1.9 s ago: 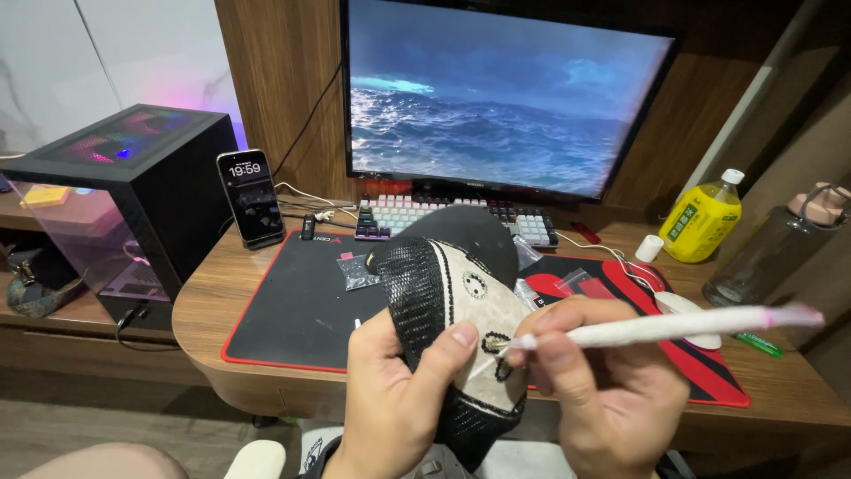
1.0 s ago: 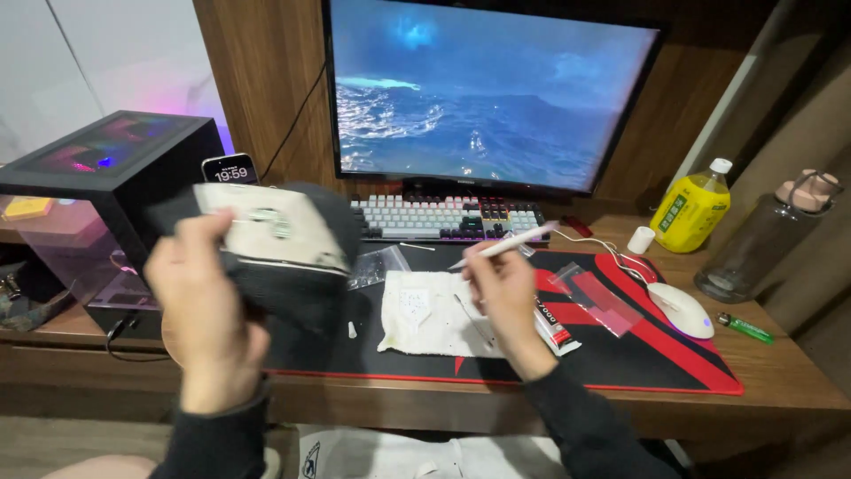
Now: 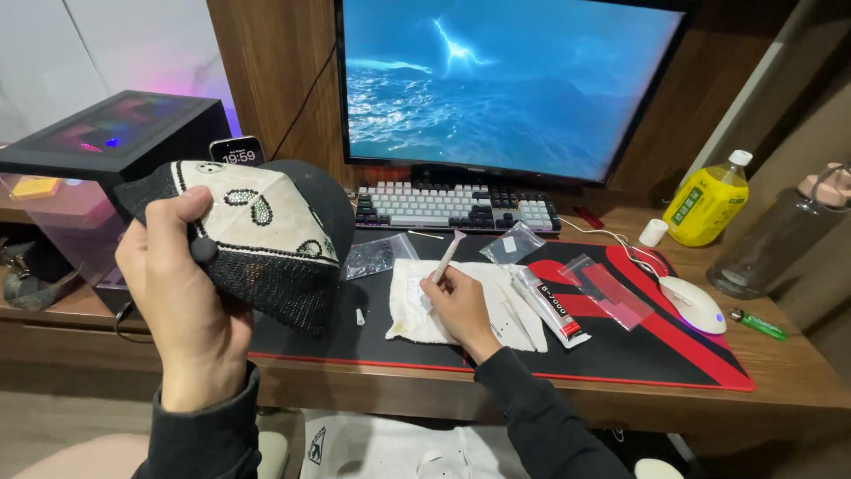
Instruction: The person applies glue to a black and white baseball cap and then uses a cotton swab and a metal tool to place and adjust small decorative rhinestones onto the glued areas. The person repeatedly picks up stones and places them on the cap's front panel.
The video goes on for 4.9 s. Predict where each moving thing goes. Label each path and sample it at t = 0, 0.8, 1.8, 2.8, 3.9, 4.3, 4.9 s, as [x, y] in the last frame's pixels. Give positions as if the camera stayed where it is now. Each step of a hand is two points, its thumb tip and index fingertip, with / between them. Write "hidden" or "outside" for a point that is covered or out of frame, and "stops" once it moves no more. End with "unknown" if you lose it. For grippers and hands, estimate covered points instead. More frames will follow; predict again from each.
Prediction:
black and white baseball cap: [246, 237] [256, 241] [450, 305] [457, 320] [457, 320] [456, 320] [464, 334]
white rhinestone picker pen with pink end: [447, 258] [443, 260] [656, 284] [686, 346] [682, 336] [684, 343] [665, 327]
left hand: [193, 198]/[199, 209] [209, 196]/[210, 216] [444, 290]/[435, 316] [472, 324]/[484, 347] [467, 319]/[461, 351] [467, 319]/[466, 347] [463, 309]/[442, 349]
right hand: [424, 280]/[425, 289] [426, 282]/[429, 295] [558, 290]/[539, 292] [549, 331]/[543, 332] [556, 326]/[544, 327] [555, 328]/[546, 329] [539, 314]/[537, 317]

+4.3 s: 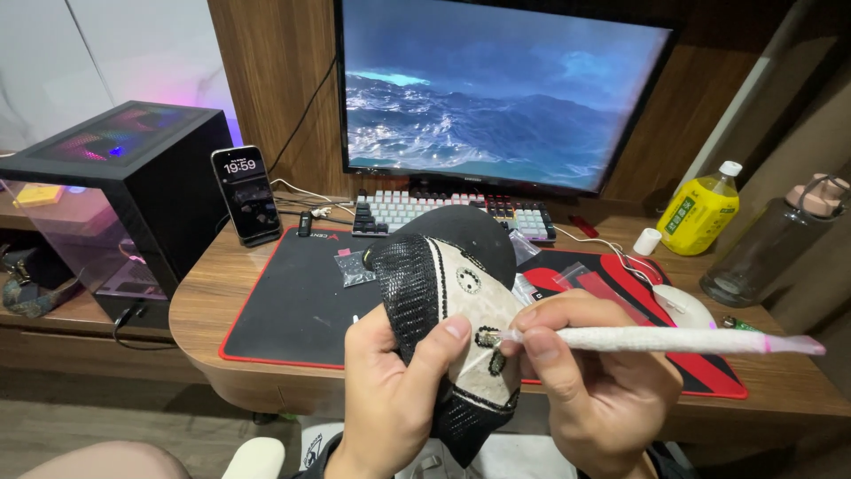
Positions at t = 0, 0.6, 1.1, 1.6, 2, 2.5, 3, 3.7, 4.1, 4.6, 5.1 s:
black and white baseball cap: [445, 319] [454, 333] [452, 332] [454, 332] [455, 333] [456, 339] [284, 231] [234, 228] [398, 286] [445, 330] [455, 335]
white rhinestone picker pen with pink end: [658, 339] [642, 325] [638, 329] [641, 348] [651, 323] [639, 306] [556, 247] [462, 330] hidden hidden hidden
left hand: [456, 318]/[455, 345] [453, 309]/[433, 348] [454, 310]/[429, 350] [455, 309]/[428, 349] [455, 308]/[435, 347] [448, 302]/[423, 337] [238, 200]/[234, 223] [177, 198]/[180, 207] [317, 242]/[322, 236] [412, 299]/[397, 332] [411, 301]/[418, 293]
right hand: [539, 326]/[531, 327] [524, 313]/[523, 316] [520, 320]/[521, 323] [514, 325]/[514, 322] [533, 313]/[527, 317] [533, 306]/[527, 311] [499, 252]/[497, 257] [470, 309]/[462, 315] [467, 306]/[454, 308] [465, 297]/[456, 291] [466, 281]/[462, 269]

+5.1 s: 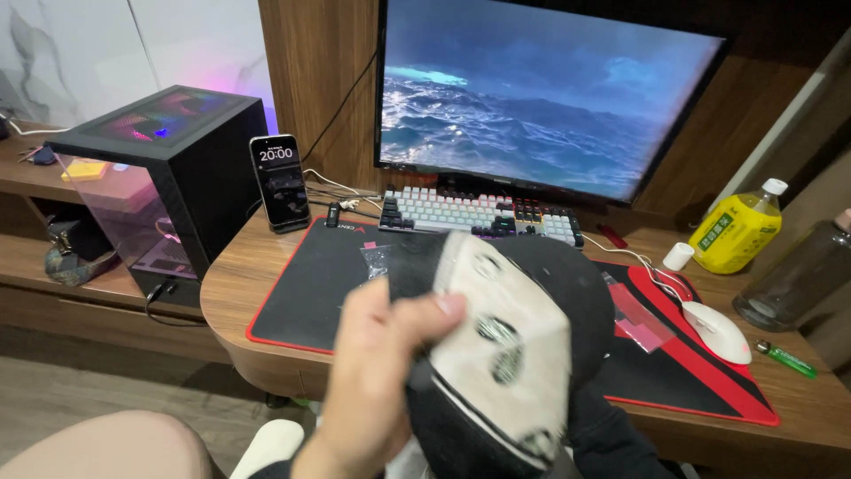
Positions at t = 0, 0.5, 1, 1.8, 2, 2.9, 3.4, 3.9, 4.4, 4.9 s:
black and white baseball cap: [499, 343] [270, 226] [293, 232] [302, 239] [303, 238] [449, 288] [497, 330] stops
white rhinestone picker pen with pink end: hidden [496, 265] [485, 269] [478, 269] [479, 269] [730, 287] hidden hidden hidden hidden
left hand: [456, 306]/[461, 298] [185, 183]/[198, 183] [218, 188]/[228, 198] [243, 191]/[248, 204] [246, 191]/[250, 208] [423, 264]/[423, 268] [506, 336]/[502, 359] [512, 339]/[520, 354] [510, 338]/[510, 360] [507, 334]/[509, 354]
right hand: [494, 286]/[490, 273] [464, 282]/[463, 285] [460, 280]/[458, 286] [451, 285]/[447, 291] [451, 285]/[447, 291] [629, 266]/[621, 272] [611, 350]/[598, 349] [599, 352]/[589, 350] [595, 354]/[586, 351] [606, 351]/[596, 349]

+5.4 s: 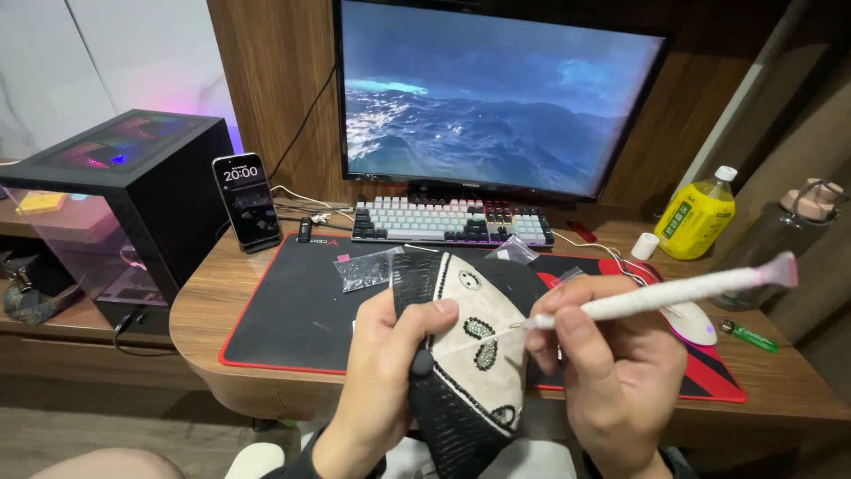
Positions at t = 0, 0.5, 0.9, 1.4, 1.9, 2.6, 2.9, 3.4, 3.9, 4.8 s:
black and white baseball cap: [465, 349] [422, 393] [317, 334] [365, 362] [396, 392] [398, 400] [394, 395] stops
white rhinestone picker pen with pink end: [658, 295] [546, 289] [488, 315] [471, 321] [471, 321] [471, 321] [471, 321] hidden hidden hidden
thin metal tool: [510, 327] [510, 327] [510, 327] [510, 327] [509, 314] [574, 309] [543, 347] [529, 396] stops
left hand: [446, 306]/[428, 333] [450, 361]/[432, 364] [299, 301]/[302, 295] [356, 295]/[354, 289] [419, 316]/[403, 339] [440, 338]/[417, 361] [436, 321]/[394, 344] [438, 322]/[377, 349] stops
right hand: [567, 310]/[556, 305] [506, 248]/[496, 239] [496, 304]/[470, 290] [511, 341]/[506, 325] [508, 327]/[498, 300] [559, 314]/[526, 304] [499, 362]/[484, 347] [473, 394]/[466, 388] stops

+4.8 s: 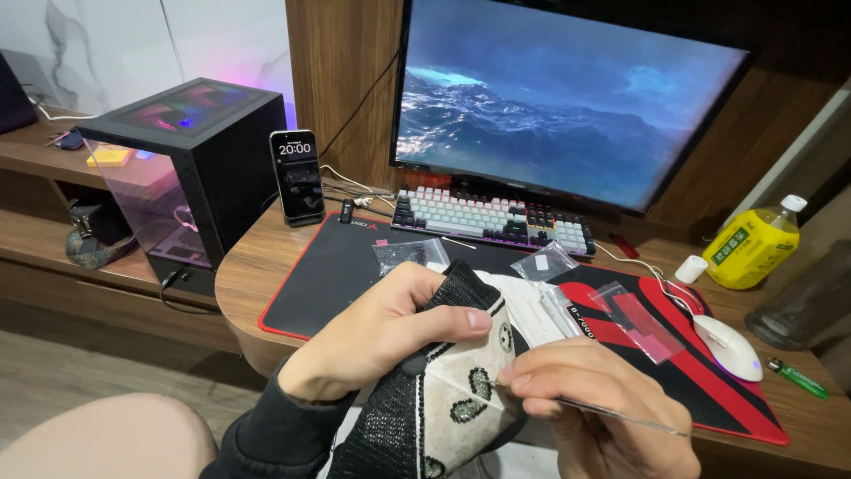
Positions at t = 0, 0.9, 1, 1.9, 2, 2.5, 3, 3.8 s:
thin metal tool: [596, 408] [597, 408] [593, 409] [603, 389] [593, 390] [597, 394] [588, 391] [598, 385]
left hand: [495, 318]/[427, 338] [496, 318]/[428, 338] [496, 319]/[428, 339] [493, 314]/[423, 333] [494, 314]/[423, 335] [495, 313]/[428, 331] [491, 306]/[442, 332] [493, 306]/[456, 334]
right hand: [531, 392]/[517, 388] [542, 389]/[517, 382] [540, 392]/[517, 382] [545, 378]/[529, 370] [538, 385]/[525, 374] [543, 386]/[525, 371] [533, 381]/[519, 369] [545, 379]/[528, 371]

